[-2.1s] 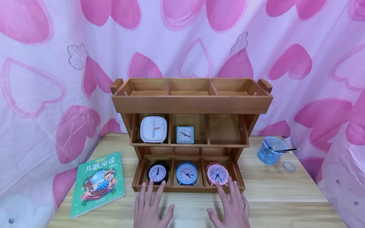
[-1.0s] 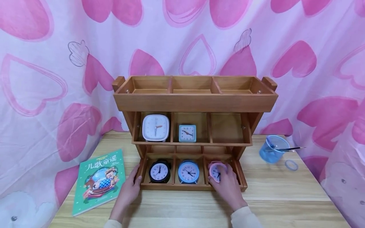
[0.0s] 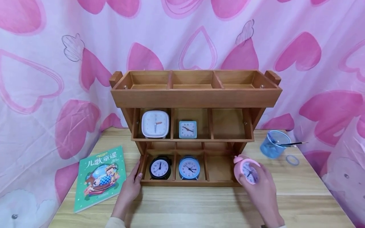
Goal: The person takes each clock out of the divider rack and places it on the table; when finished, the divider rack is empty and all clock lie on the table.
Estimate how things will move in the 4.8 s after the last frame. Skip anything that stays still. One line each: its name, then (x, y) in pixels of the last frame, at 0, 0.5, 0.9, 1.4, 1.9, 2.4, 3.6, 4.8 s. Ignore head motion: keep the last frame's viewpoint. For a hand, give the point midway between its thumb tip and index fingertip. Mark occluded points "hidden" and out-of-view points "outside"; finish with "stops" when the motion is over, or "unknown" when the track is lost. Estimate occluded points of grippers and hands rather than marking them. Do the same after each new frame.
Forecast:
pink round alarm clock: (248, 172) (261, 169) (257, 169) (256, 168) (260, 171) stops
blue round alarm clock: (189, 168) (189, 168) (189, 168) (189, 168) (189, 168) (188, 168) (193, 161) (287, 171)
right hand: (247, 172) (262, 170) (258, 171) (256, 167) (211, 168) (185, 170) (189, 165) (288, 169)

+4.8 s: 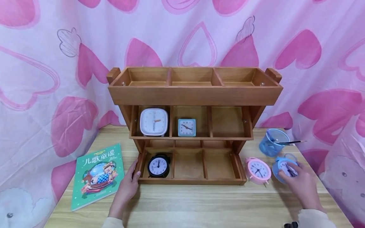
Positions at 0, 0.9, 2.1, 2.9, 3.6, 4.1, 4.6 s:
black round alarm clock: (159, 166) (159, 166) (157, 166) (156, 165) (173, 160) (234, 166) (306, 180)
right hand: (286, 168) (280, 164) (152, 171) (150, 169) (168, 163) (232, 167) (306, 178)

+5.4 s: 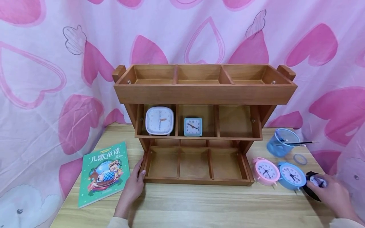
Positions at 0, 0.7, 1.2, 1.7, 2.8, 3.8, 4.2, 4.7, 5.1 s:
small teal square clock: (193, 127) (193, 127) (193, 127) (193, 127) (212, 131) (270, 207) (273, 207) (272, 210) (272, 210)
right hand: (317, 181) (269, 156) (211, 131) (193, 124) (218, 126) (274, 196) (277, 196) (273, 186) (234, 157)

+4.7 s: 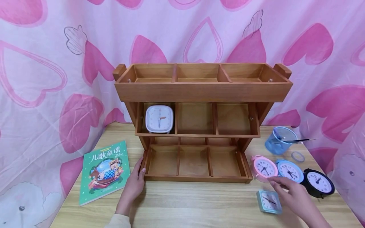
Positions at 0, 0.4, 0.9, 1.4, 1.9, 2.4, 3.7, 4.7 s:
white rounded square clock: (159, 119) (159, 119) (159, 119) (159, 119) (157, 120) (159, 117) (280, 181) (297, 204)
right hand: (270, 182) (233, 153) (178, 115) (164, 112) (161, 112) (164, 107) (294, 174) (307, 195)

